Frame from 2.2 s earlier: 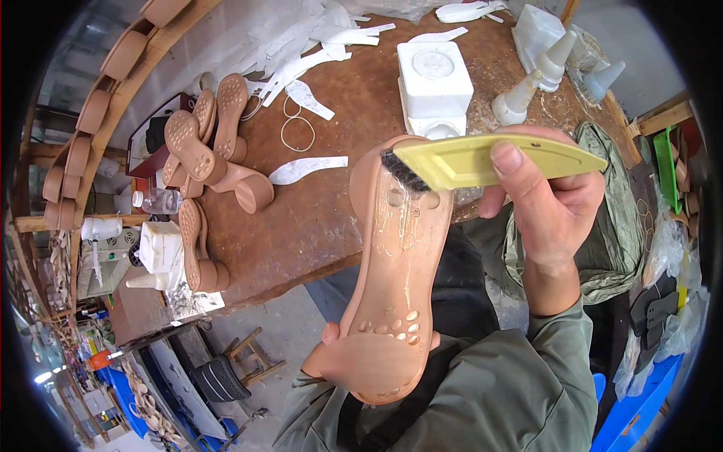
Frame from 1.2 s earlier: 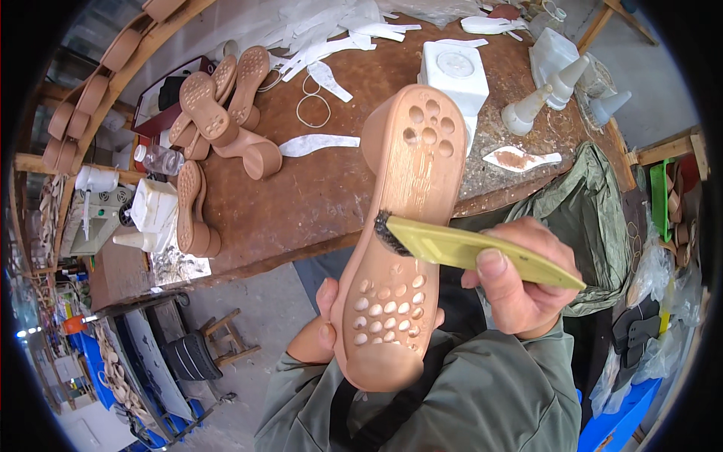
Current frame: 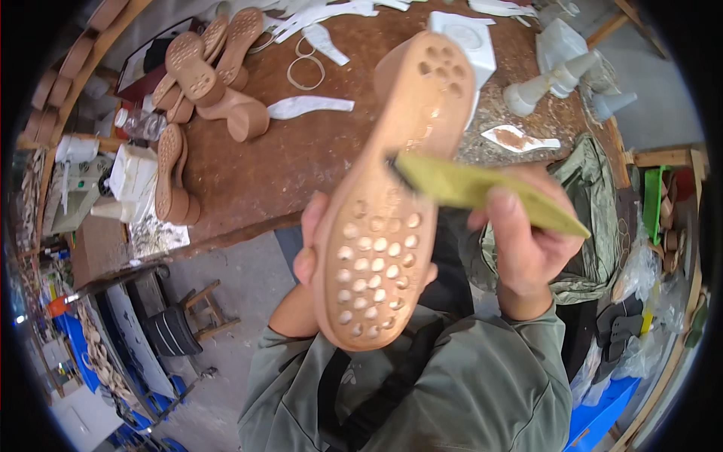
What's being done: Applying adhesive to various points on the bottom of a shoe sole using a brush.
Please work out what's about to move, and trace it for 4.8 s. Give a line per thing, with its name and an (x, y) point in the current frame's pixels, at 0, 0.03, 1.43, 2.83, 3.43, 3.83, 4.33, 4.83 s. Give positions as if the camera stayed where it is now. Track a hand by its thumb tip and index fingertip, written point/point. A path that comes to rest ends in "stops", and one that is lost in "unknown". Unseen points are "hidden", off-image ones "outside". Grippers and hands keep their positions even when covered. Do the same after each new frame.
yellow-green glue brush: (486, 190) (494, 177) (481, 120) (412, 329) (429, 344) (433, 343) (465, 308) (420, 174)
tan heeled shoe sole: (398, 194) (397, 192) (373, 123) (403, 224) (421, 267) (422, 277) (417, 269) (367, 223)
left hand: (370, 298)/(360, 161) (371, 298)/(357, 160) (401, 184)/(336, 137) (407, 322)/(322, 210) (411, 344)/(375, 209) (400, 359)/(407, 223) (398, 338)/(413, 196) (256, 202)/(349, 128)
right hand: (482, 206)/(486, 190) (480, 212)/(483, 191) (483, 112)/(478, 114) (422, 336)/(429, 317) (436, 348)/(438, 334) (446, 349)/(446, 339) (492, 319)/(484, 302) (423, 184)/(431, 162)

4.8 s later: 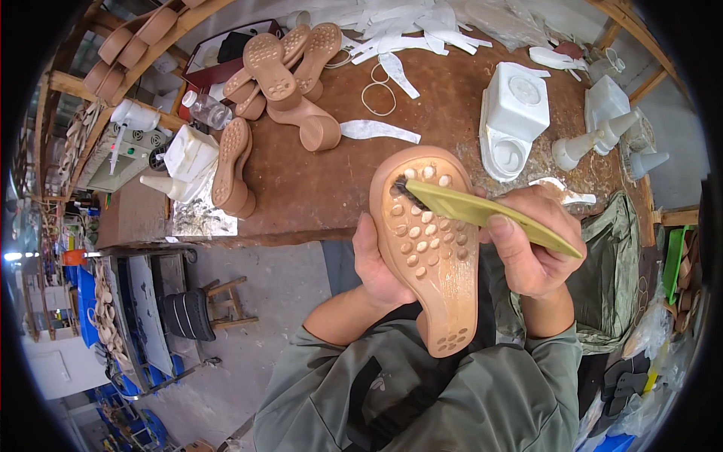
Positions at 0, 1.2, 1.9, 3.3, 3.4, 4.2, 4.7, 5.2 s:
yellow-green glue brush: (488, 212) (501, 260) (563, 207) (531, 169) (526, 169) (529, 186) (525, 250) (523, 293)
tan heeled shoe sole: (435, 246) (445, 249) (432, 246) (448, 204) (447, 205) (479, 215) (479, 232) (477, 238)
left hand: (339, 210)/(433, 164) (376, 197)/(470, 182) (378, 203)/(441, 188) (430, 203)/(455, 203) (430, 203)/(455, 204) (448, 224)/(483, 224) (439, 263)/(472, 247) (438, 269)/(471, 238)
right hand: (489, 222)/(498, 205) (504, 280)/(511, 254) (563, 205)/(561, 164) (529, 165)/(525, 165) (524, 168)/(520, 168) (530, 186)/(529, 173) (526, 252)/(531, 233) (523, 298)/(530, 282)

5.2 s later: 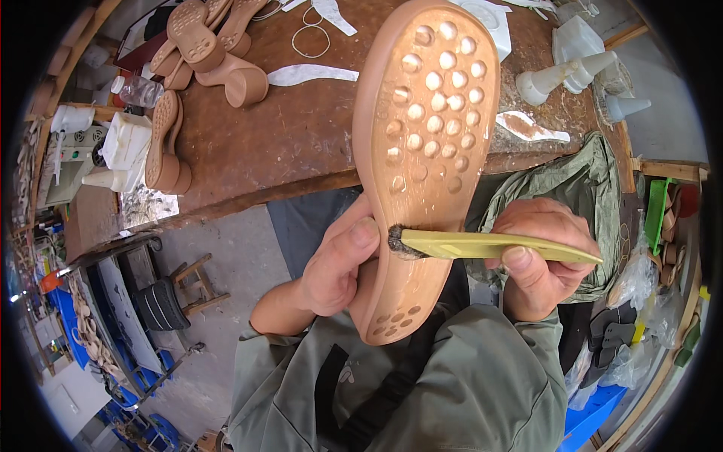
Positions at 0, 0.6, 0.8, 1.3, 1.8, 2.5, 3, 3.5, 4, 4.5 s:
yellow-green glue brush: (494, 245) (462, 307) (454, 329) (445, 348) (440, 353) (478, 317) (541, 197) (458, 167) (493, 91) (490, 76)
tan heeled shoe sole: (424, 175) (396, 179) (393, 179) (394, 182) (435, 228) (419, 268) (432, 218) (376, 156) (258, 150) hidden
left hand: (370, 221)/(418, 177) (329, 178)/(407, 146) (329, 171)/(407, 146) (331, 162)/(405, 141) (393, 187)/(441, 192) (424, 212)/(460, 235) (398, 212)/(437, 195) (336, 151)/(389, 148) (267, 202)/(229, 153) unknown
right hand: (495, 252)/(502, 230) (463, 317)/(473, 295) (458, 334)/(466, 314) (442, 353)/(450, 333) (445, 363)/(441, 345) (472, 330)/(455, 315) (520, 244)/(516, 217) (473, 169)/(467, 150) (511, 97)/(501, 95) (503, 75)/(491, 72)

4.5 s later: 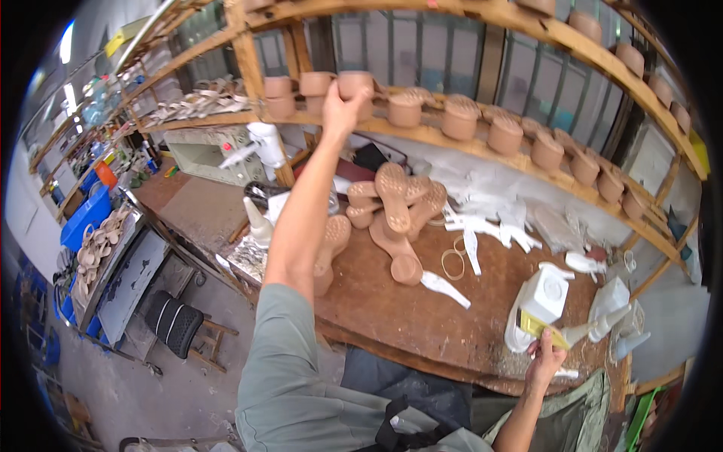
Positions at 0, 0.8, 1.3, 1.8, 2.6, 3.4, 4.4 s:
yellow-green glue brush: (542, 330) (533, 350) (559, 344) (557, 347) (531, 344) (547, 337) (537, 380)
tan heeled shoe sole: (427, 207) (427, 206) (448, 310) (458, 289) (470, 344) (482, 359) (492, 369)
left hand: (366, 89)/(343, 80) (423, 214)/(421, 212) (454, 318)/(445, 288) (474, 317)/(451, 266) (464, 380)/(456, 329) (441, 399)/(467, 365) (434, 397)/(475, 386)
right hand: (549, 330)/(544, 327) (542, 340)/(535, 335) (563, 344)/(558, 338) (559, 343)/(556, 341) (530, 343)/(531, 340) (549, 338)/(548, 332) (536, 380)/(542, 373)

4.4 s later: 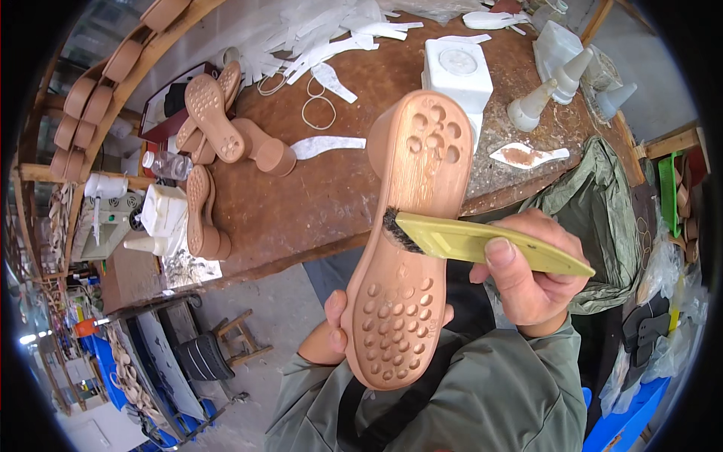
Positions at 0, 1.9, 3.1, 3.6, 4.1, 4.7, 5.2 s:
yellow-green glue brush: (486, 244) (501, 139) (433, 212) (419, 331) (419, 358) (435, 370) (450, 362)
tan heeled shoe sole: (409, 240) (374, 167) (390, 189) (376, 251) (413, 282) (426, 314) (429, 316)
left hand: (345, 327)/(403, 273) (407, 216)/(355, 162) (323, 276)/(346, 192) (286, 270)/(340, 211) (429, 352)/(339, 259) (423, 378)/(397, 260) (418, 382)/(422, 264)
right hand: (484, 245)/(490, 226) (500, 136)/(498, 134) (432, 220)/(434, 201) (417, 332)/(422, 316) (422, 362)/(425, 348) (441, 373)/(434, 361) (461, 371)/(455, 362)

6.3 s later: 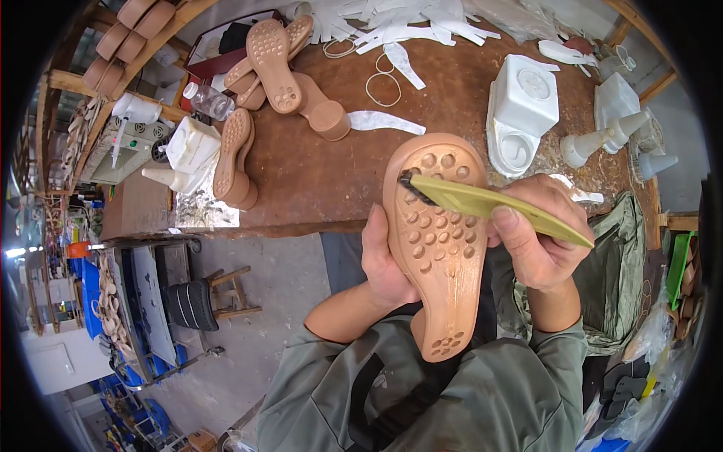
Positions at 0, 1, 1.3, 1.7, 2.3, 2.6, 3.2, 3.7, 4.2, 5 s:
yellow-green glue brush: (494, 207) (514, 239) (537, 273) (499, 225) (551, 170) (537, 168) (542, 175) (539, 185) (534, 270) (494, 340)
tan heeled shoe sole: (441, 243) (447, 249) (430, 239) (438, 244) (427, 246) (440, 218) (452, 201) (487, 201) (485, 213) (453, 233)
left hand: (349, 203)/(446, 169) (360, 203)/(465, 172) (364, 186)/(433, 160) (400, 197)/(451, 165) (400, 246)/(447, 245) (420, 224)/(451, 222) (432, 195)/(463, 202) (452, 208)/(494, 222) (447, 236)/(491, 232) (410, 213)/(476, 209)
right hand: (494, 212)/(501, 194) (506, 269)/(515, 243) (524, 292)/(516, 274) (491, 231)/(428, 247) (551, 169)/(549, 162) (532, 167)/(533, 161) (544, 164)/(540, 165) (539, 186)/(540, 171) (531, 273)/(538, 255) (490, 348)/(504, 332)

